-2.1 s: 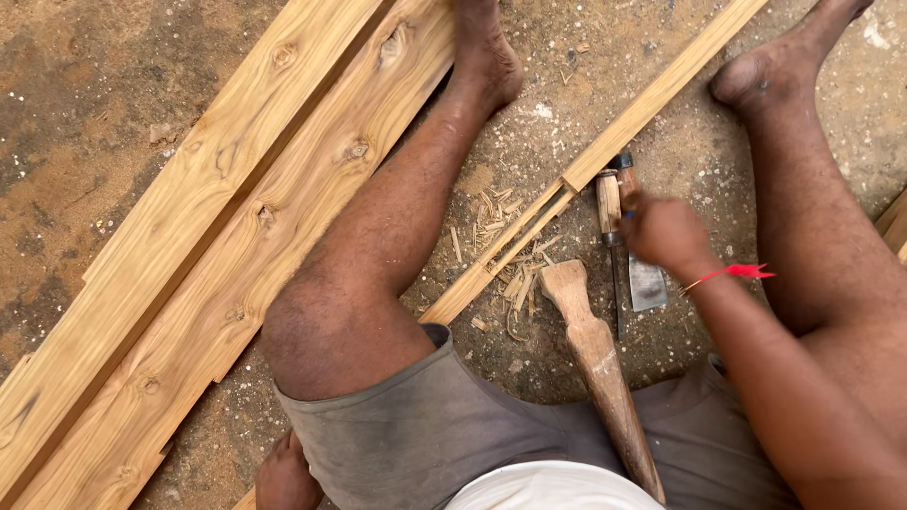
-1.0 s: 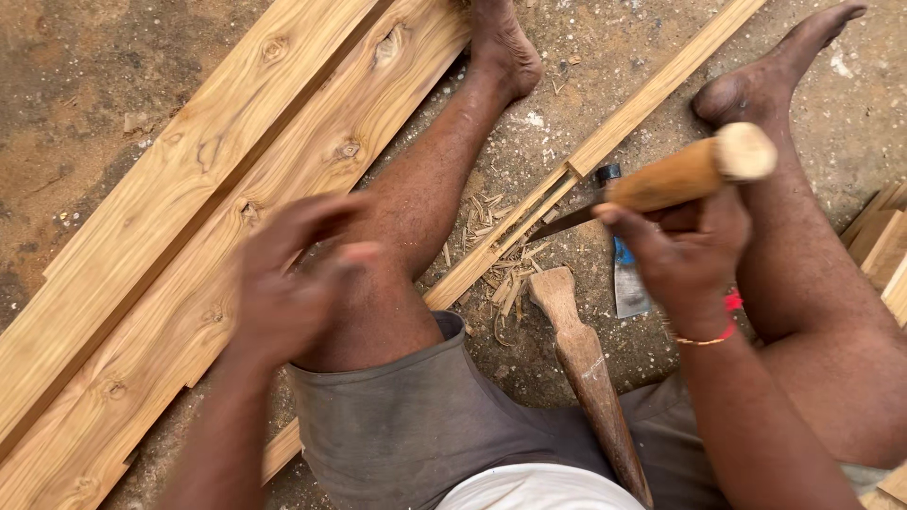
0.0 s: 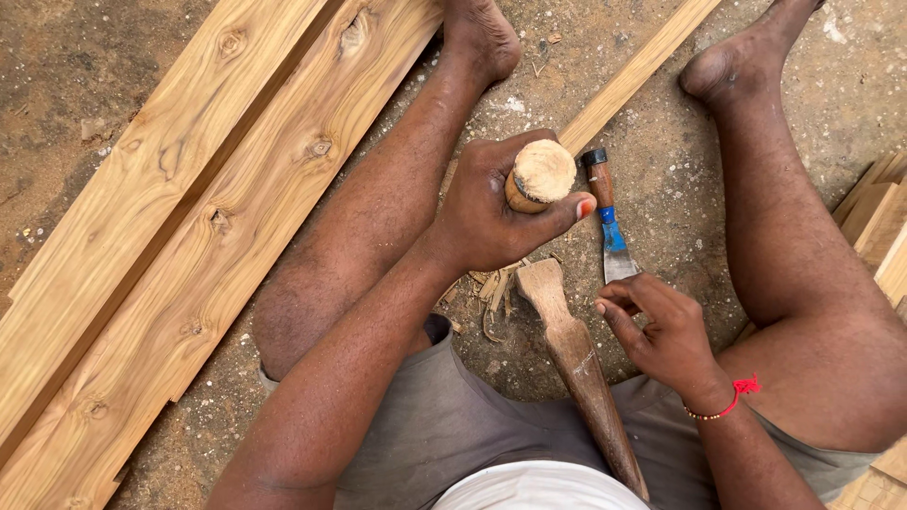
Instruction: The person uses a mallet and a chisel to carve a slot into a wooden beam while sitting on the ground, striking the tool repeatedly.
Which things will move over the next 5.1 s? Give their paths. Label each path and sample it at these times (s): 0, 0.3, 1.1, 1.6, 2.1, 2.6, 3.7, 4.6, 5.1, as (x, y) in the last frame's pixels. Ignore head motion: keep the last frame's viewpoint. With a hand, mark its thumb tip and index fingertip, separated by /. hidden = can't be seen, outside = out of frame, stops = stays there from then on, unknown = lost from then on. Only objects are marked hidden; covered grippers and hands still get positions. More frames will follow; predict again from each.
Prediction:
wooden-handled chisel: (536, 184) (542, 195) (530, 190) (515, 172) (513, 179) (508, 180) (508, 207) (494, 225) (601, 134)
wooden mallet: (577, 363) (577, 363) (616, 153) (790, 177) outside (811, 153) (635, 199) (620, 271) (630, 297)
narrow slotted wooden beam: (572, 139) (572, 139) (572, 139) (572, 139) (572, 139) (572, 139) (572, 139) (572, 139) (580, 90)
left hand: (586, 205)/(553, 200) (588, 216)/(570, 206) (571, 217)/(553, 186) (560, 205)/(535, 188) (557, 204)/(531, 197) (555, 216)/(534, 199) (535, 225)/(524, 205) (560, 212)/(538, 212) (606, 74)/(579, 91)
right hand: (601, 306)/(604, 292) (589, 341)/(600, 302) (711, 237)/(747, 113) outside outside (763, 193)/(856, 72) (710, 251)/(751, 152) (628, 355)/(620, 320) (629, 368)/(628, 335)

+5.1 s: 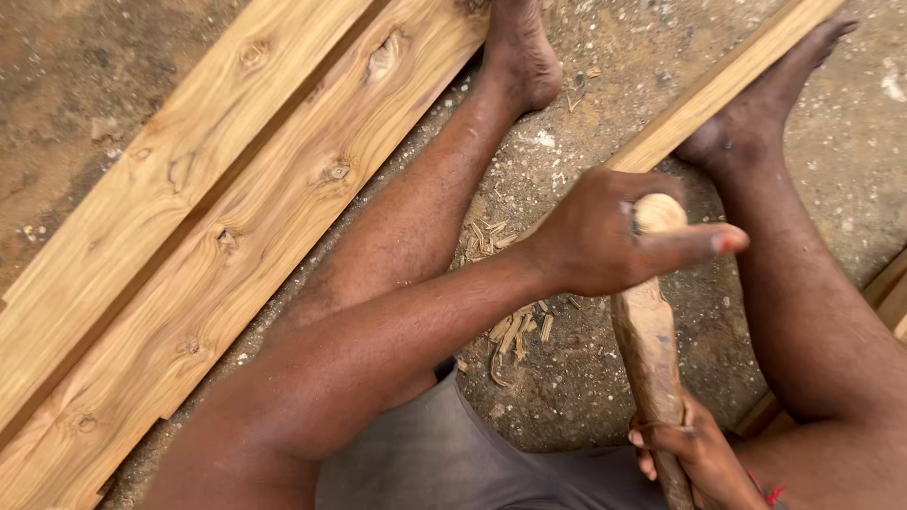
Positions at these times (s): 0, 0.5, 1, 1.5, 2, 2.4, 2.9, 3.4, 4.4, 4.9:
wooden-handled chisel: (652, 217) (714, 228) (640, 224) (596, 290) (598, 303) (609, 278) (564, 272) (554, 272) (606, 315) (581, 282)
wooden mallet: (649, 354) (658, 378) (661, 362) (663, 336) outside outside outside (904, 414) outside outside
narrow slotted wooden beam: (631, 162) (564, 208) (596, 165) (608, 255) stops
left hand: (665, 153)/(629, 159) (605, 87)/(586, 87) (686, 255)/(674, 227) (645, 327)/(629, 297) (636, 347)/(636, 319) (685, 329)/(650, 304) (628, 314)/(601, 293) (620, 315)/(590, 295) (644, 356)/(641, 331) (614, 326)/(603, 299)
right hand: (642, 431)/(642, 391) (650, 441)/(649, 406) (649, 434)/(649, 388) (643, 431)/(648, 396) (835, 435)/(840, 415) outside (869, 477)/outside (792, 454)/(848, 389) outside/(877, 431) (824, 438)/(889, 383)

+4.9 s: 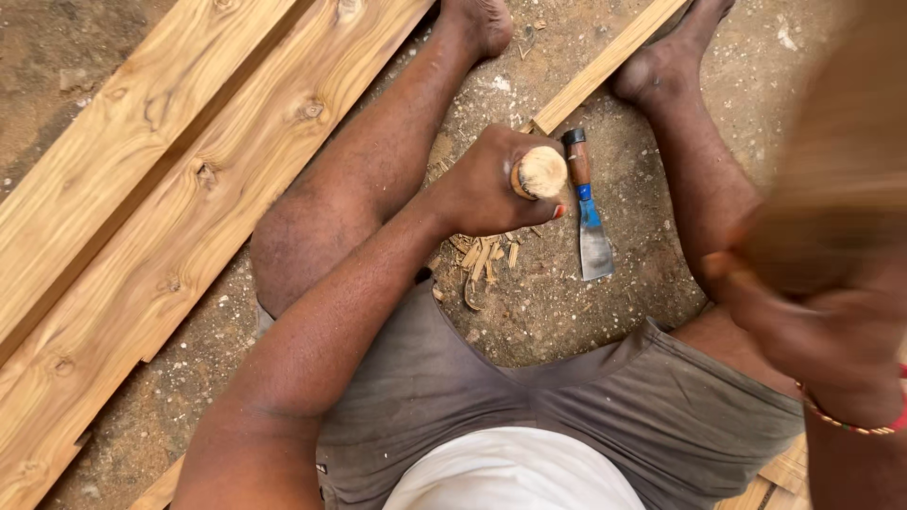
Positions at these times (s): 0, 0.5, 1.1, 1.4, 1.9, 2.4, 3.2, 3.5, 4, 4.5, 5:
wooden-handled chisel: (533, 174) (519, 149) (527, 157) (519, 154) (563, 127) (511, 152) (509, 169) (520, 174) (554, 159) (592, 107) (556, 112)
wooden mallet: (836, 170) (685, 141) (677, 133) (725, 129) (812, 122) (710, 134) (597, 147) (631, 253) (577, 294) (542, 299) (542, 303)
left hand: (563, 208)/(553, 188) (561, 194)/(547, 172) (564, 189)/(566, 168) (550, 192)/(543, 173) (579, 176)/(569, 160) (560, 176)/(534, 153) (549, 193)/(541, 163) (575, 162)/(558, 177) (607, 141)/(581, 171) (629, 110)/(599, 139) (606, 111)/(570, 139)
right hand: (727, 265)/(768, 210) (684, 257)/(735, 156) (661, 230)/(761, 97) outside (664, 88)/(725, 7) (609, 98)/outside (617, 56)/outside (631, 333)/(636, 286) (579, 355)/(577, 321) (558, 369)/(555, 328) (557, 366)/(554, 325)

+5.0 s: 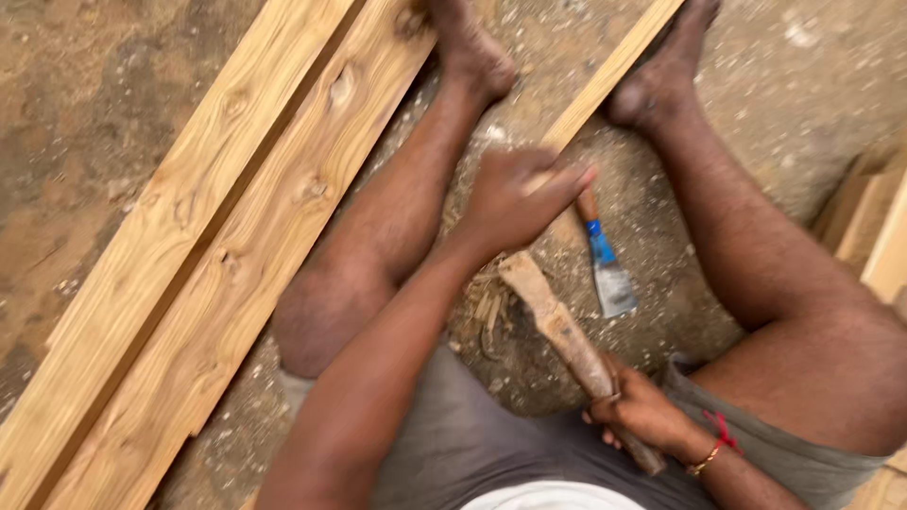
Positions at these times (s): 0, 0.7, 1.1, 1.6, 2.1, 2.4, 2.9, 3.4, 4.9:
wooden-handled chisel: (534, 183) (435, 286) (494, 224) (486, 127) (624, 62) (590, 112) (582, 117) (578, 130) (562, 138)
wooden mallet: (567, 343) (569, 347) (574, 347) (577, 354) (603, 331) (840, 178) (696, 87) (631, 124) (672, 197)
left hand: (583, 180)/(554, 205) (428, 317)/(414, 340) (559, 238)/(529, 233) (556, 131)/(531, 148) (652, 89)/(630, 74) (612, 140)/(588, 124) (600, 143)/(571, 128) (592, 148)/(573, 137) (572, 157)/(559, 147)
right hand: (589, 411)/(583, 364) (589, 415)/(586, 367) (599, 418)/(595, 366) (598, 426)/(599, 374) (620, 403)/(620, 361) (756, 230)/(776, 214) (673, 187)/(706, 122) (688, 188)/(702, 130) (671, 286)/(683, 238)

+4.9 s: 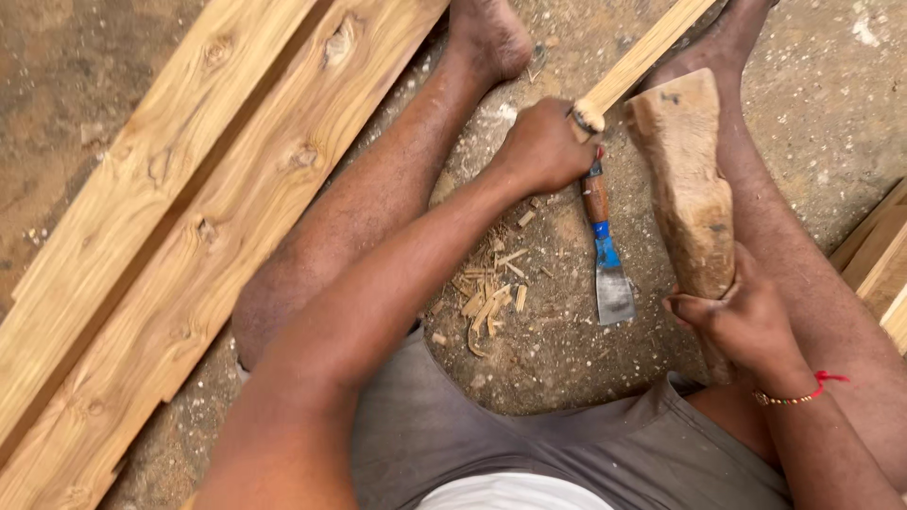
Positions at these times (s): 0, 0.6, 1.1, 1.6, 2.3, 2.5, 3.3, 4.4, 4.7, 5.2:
wooden-handled chisel: (581, 125) (581, 103) (572, 90) (644, 30) (660, 98) (655, 85) (610, 166) (508, 222) (458, 272) (476, 254)
wooden mallet: (692, 205) (696, 193) (697, 203) (668, 291) outside outside (836, 109) (728, 230) (777, 142) (467, 152)
narrow slotted wooden beam: (609, 91) (514, 200) (545, 239) (503, 144) stops
left hand: (589, 148)/(576, 135) (614, 137)/(602, 123) (638, 96)/outside (702, 64)/outside (694, 118)/(705, 67) (684, 121)/(690, 79) (636, 182)/(637, 149) (552, 222)/(528, 201) (492, 262)/(479, 246) (504, 242)/(495, 229)
right hand: (675, 302)/(697, 251) (669, 289)/(692, 241) (671, 300)/(694, 247) (658, 373)/(666, 343) outside (746, 54)/outside (829, 239)/outside (686, 326)/(708, 294) (673, 290)/(690, 253) (551, 231)/(549, 110)

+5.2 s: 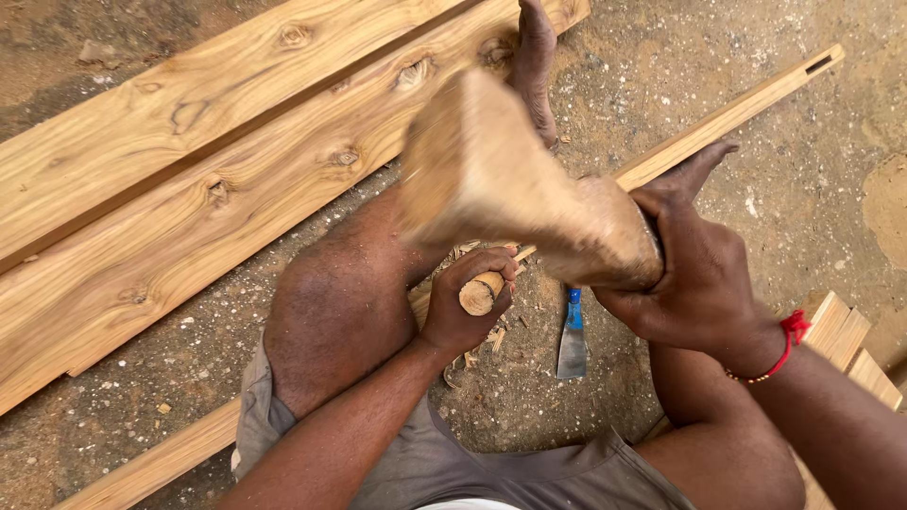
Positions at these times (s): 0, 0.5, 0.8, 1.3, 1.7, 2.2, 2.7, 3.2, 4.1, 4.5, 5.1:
wooden-handled chisel: (482, 292) (490, 293) (495, 294) (503, 295) (498, 302) (518, 283) (540, 262) (637, 215) (619, 238) (651, 214) (670, 187)
wooden mallet: (546, 205) (473, 275) (556, 266) (540, 214) (512, 227) (565, 277) (613, 240) (766, 297) (704, 253) (655, 310) (600, 374)
left hand: (509, 287)/(505, 275) (506, 283)/(499, 268) (534, 279)/(519, 259) (535, 299)/(520, 287) (520, 299)/(516, 288) (546, 249)/(540, 226) (569, 288)/(565, 256) (663, 251)/(667, 208) (632, 269)/(644, 243) (649, 253)/(674, 209) (671, 215)/(656, 204)
right hand: (592, 283)/(630, 195) (580, 269)/(575, 203) (630, 247)/(608, 213) (643, 254)/(666, 172) (623, 253)/(624, 180) (629, 254)/(599, 213) (697, 275)/(698, 227) (688, 374)/(713, 345) (732, 324)/(783, 282) (645, 190)/(700, 150) (587, 439)/(587, 402)

